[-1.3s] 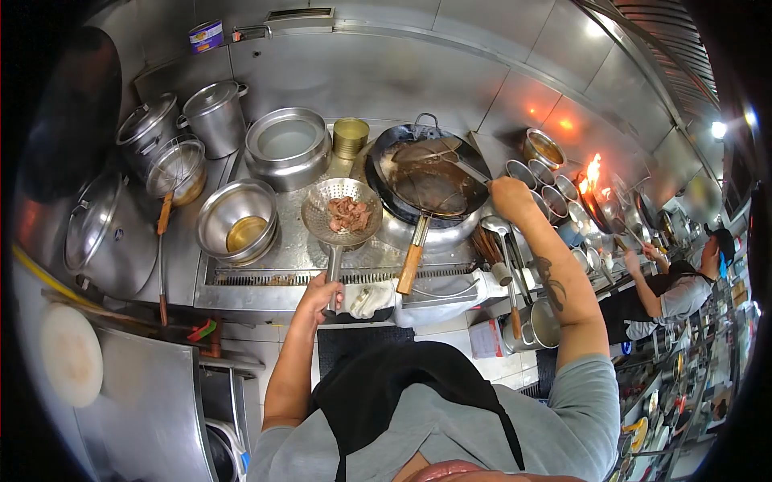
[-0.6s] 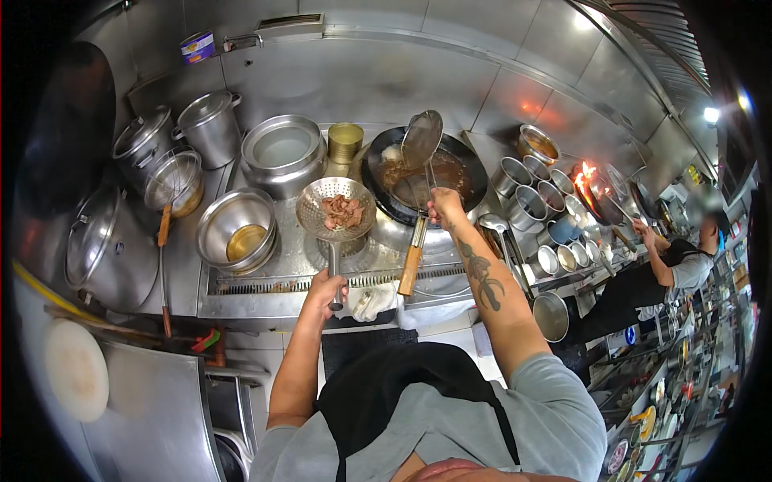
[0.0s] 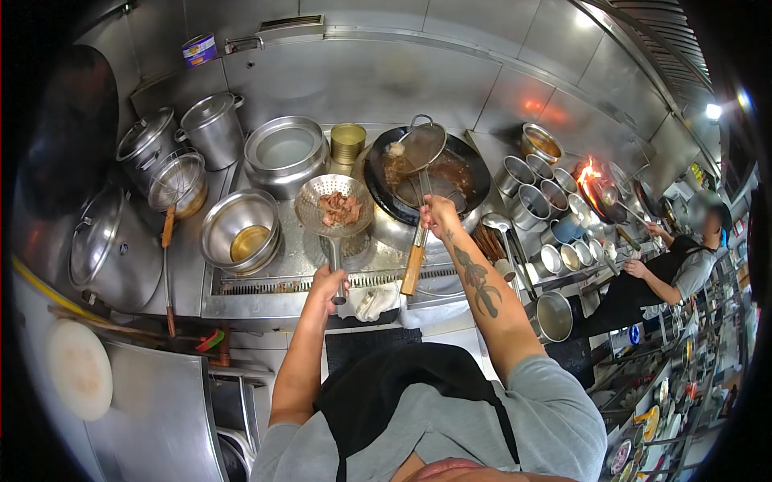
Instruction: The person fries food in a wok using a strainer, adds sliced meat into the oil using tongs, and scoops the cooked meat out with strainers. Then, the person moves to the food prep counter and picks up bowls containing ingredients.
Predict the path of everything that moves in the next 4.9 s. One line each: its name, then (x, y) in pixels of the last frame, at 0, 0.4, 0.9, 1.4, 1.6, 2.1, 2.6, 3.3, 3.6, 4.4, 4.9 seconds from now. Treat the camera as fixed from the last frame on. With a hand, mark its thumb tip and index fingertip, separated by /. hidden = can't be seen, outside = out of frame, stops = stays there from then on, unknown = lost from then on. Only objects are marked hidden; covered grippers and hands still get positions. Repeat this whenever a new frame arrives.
perforated steel skimmer ladle: (333, 207) (333, 199) (336, 196) (334, 191) (329, 193) (339, 233) (335, 232) (337, 228) (338, 219) (505, 319) outside
fine mesh strainer with wire handle: (421, 147) (410, 155) (410, 157) (385, 147) (379, 150) (324, 134) (245, 216) (236, 225) stops
cooked meat slices: (339, 208) (338, 202) (338, 199) (338, 194) (332, 195) (340, 234) (329, 231) (332, 225) (342, 214) (543, 374) outside
left hand: (344, 273)/(343, 272) (346, 265)/(344, 262) (349, 256)/(347, 253) (348, 251)/(345, 249) (344, 255)/(342, 253) (350, 299)/(350, 295) (350, 308)/(352, 305) (349, 295)/(347, 290) (348, 287)/(345, 286) (443, 379)/(445, 374) outside
right hand: (430, 198)/(426, 197) (451, 217)/(443, 216) (465, 224)/(456, 224) (465, 226)/(457, 225) (456, 220)/(447, 221) (367, 185)/(369, 184) (287, 279)/(283, 283) (396, 302)/(391, 296) (425, 335)/(423, 327) (489, 465)/(491, 456) outside

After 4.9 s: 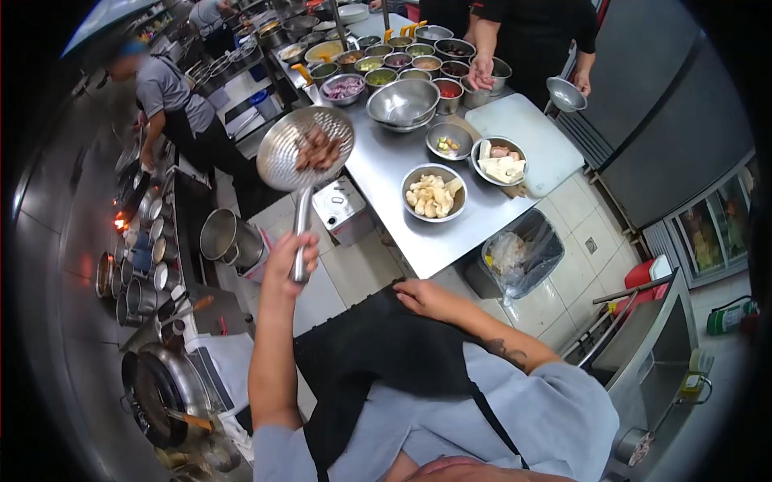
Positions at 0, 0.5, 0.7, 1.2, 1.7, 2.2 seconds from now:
perforated steel skimmer ladle: (305, 148) (386, 71) (391, 76) (309, 99) (145, 354) (191, 477)
cooked meat slices: (317, 149) (390, 93) (413, 100) (413, 100) hidden hidden
steel bowl of pale food chunks: (433, 194) (433, 194) (433, 194) (433, 194) (404, 207) (180, 369)
left hand: (305, 235)/(306, 233) (376, 141)/(366, 133) (377, 141)/(367, 132) (324, 157)/(323, 159) (194, 389)/(195, 386) (241, 479)/(239, 481)
right hand: (402, 299)/(398, 290) (453, 305)/(453, 296) (457, 298)/(456, 289) (458, 224)/(454, 228) (422, 225)/(416, 229) (190, 367)/(194, 362)

